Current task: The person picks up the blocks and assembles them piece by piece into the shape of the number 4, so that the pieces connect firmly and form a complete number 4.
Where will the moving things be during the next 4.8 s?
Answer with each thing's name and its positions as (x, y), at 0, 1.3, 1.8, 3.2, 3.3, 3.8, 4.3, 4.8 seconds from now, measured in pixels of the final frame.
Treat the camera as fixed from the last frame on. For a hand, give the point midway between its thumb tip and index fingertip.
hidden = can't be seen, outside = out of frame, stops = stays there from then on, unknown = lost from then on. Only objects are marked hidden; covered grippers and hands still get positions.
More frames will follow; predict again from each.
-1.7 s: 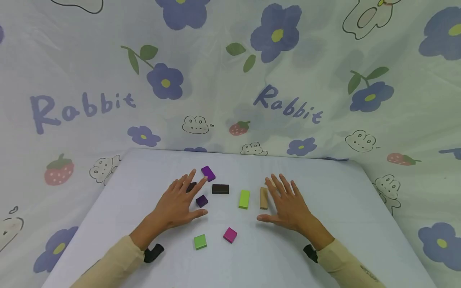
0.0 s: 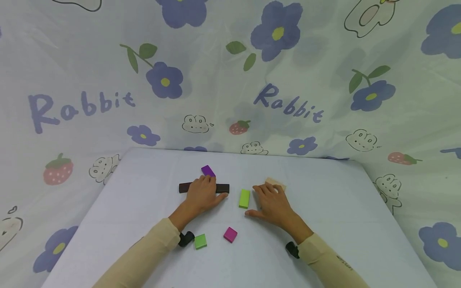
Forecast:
dark brown rectangular block: (222, 188) (224, 188) (225, 188) (235, 198) (235, 200) (233, 206) stops
lime green rectangular block: (244, 198) (244, 198) (244, 198) (243, 222) (243, 224) (238, 231) stops
left hand: (211, 189) (214, 187) (215, 187) (227, 199) (227, 201) (226, 207) (227, 210) (227, 210)
right hand: (242, 202) (238, 201) (238, 201) (236, 224) (235, 226) (231, 234) stops

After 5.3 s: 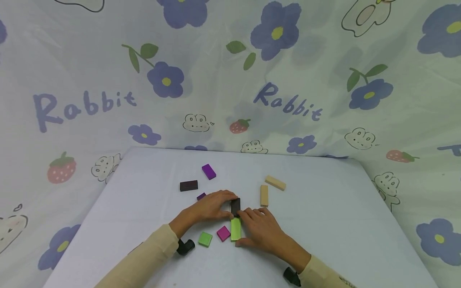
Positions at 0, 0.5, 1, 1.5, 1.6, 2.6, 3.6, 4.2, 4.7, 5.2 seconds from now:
left hand: (228, 209) (228, 210) (227, 209) (228, 209) (228, 208) (229, 209) (229, 219) (228, 220) (218, 213) (208, 230)
right hand: (229, 230) (229, 229) (228, 229) (228, 229) (228, 229) (231, 228) (254, 207) (252, 205) (235, 214) (227, 221)

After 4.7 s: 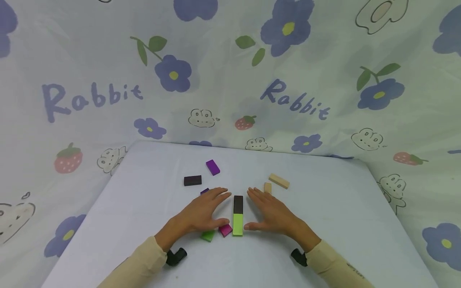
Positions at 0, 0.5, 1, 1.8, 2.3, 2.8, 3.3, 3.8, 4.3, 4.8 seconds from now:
small green square block: (207, 236) (207, 236) (207, 236) (208, 234) (209, 232) (211, 223) (225, 197) (236, 186) (240, 189) (240, 190)
left hand: (222, 209) (212, 225) (204, 236) (201, 237) (202, 236) (204, 225) (218, 200) (230, 188) (234, 189) (233, 189)
right hand: (238, 210) (231, 217) unknown

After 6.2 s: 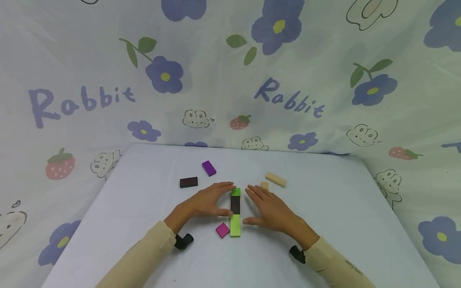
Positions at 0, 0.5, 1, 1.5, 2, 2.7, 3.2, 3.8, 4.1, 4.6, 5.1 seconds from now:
left hand: (226, 202) (229, 210) (230, 211) unknown
right hand: (236, 207) (243, 203) (247, 200) (251, 197) (254, 194) (256, 193) (256, 195) (255, 194) (256, 192) (259, 190) (262, 190)

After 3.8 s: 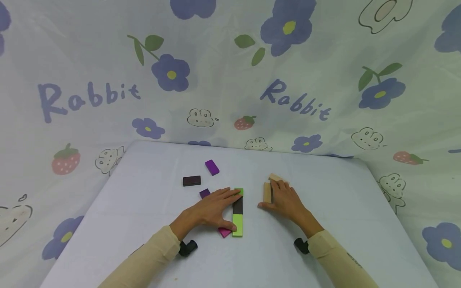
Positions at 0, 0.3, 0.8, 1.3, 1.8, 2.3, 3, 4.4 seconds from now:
natural wood rectangular block: (267, 193) (268, 192) (268, 190) (269, 189) (268, 190) (266, 190) (260, 192) (251, 194)
right hand: (258, 194) (259, 192) (263, 191) (266, 191) (265, 192) (263, 191) (255, 192) (246, 195)

